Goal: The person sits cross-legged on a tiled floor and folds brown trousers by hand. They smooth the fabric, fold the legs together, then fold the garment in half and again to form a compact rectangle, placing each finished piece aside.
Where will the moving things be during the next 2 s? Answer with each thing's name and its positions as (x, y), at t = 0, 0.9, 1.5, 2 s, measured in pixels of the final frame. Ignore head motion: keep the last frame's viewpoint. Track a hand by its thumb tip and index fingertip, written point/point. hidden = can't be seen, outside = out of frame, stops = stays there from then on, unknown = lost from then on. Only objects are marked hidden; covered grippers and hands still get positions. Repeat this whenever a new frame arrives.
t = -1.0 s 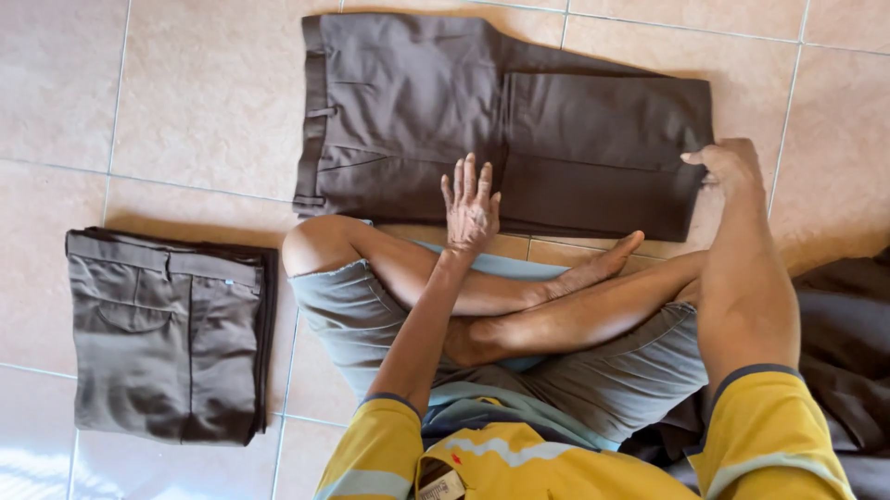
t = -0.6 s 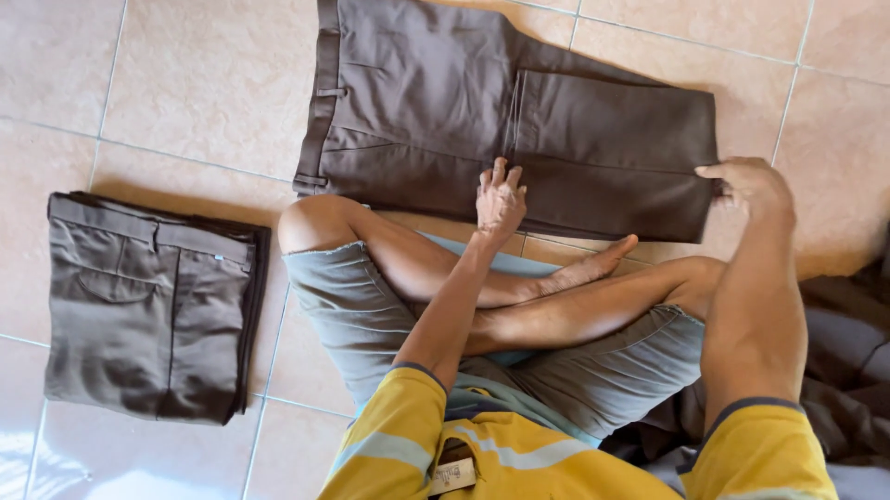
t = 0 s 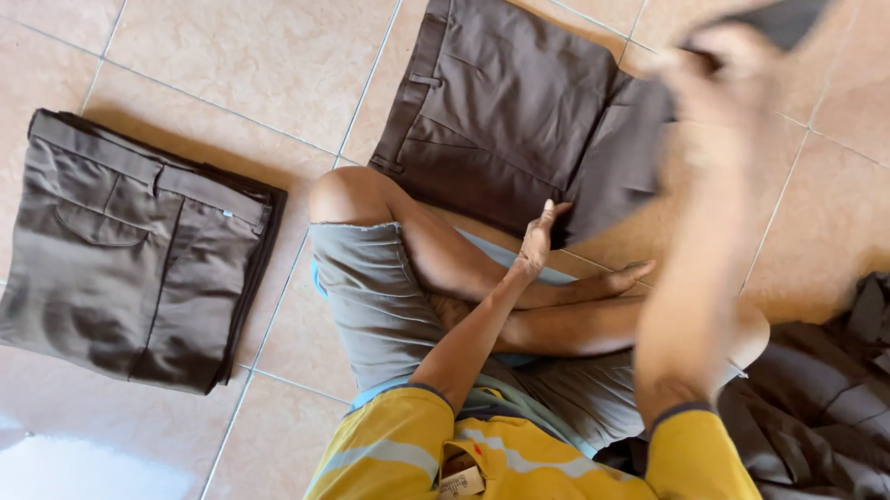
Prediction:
brown trousers: (535, 122) (504, 119) (508, 114) (512, 115)
left hand: (551, 200)/(566, 201) (557, 249)/(554, 248) (560, 224)/(561, 182) (562, 223)/(560, 181)
right hand: (662, 50)/(678, 48) (557, 207)/(563, 210) (612, 125)/(612, 107) (647, 89)/(644, 79)

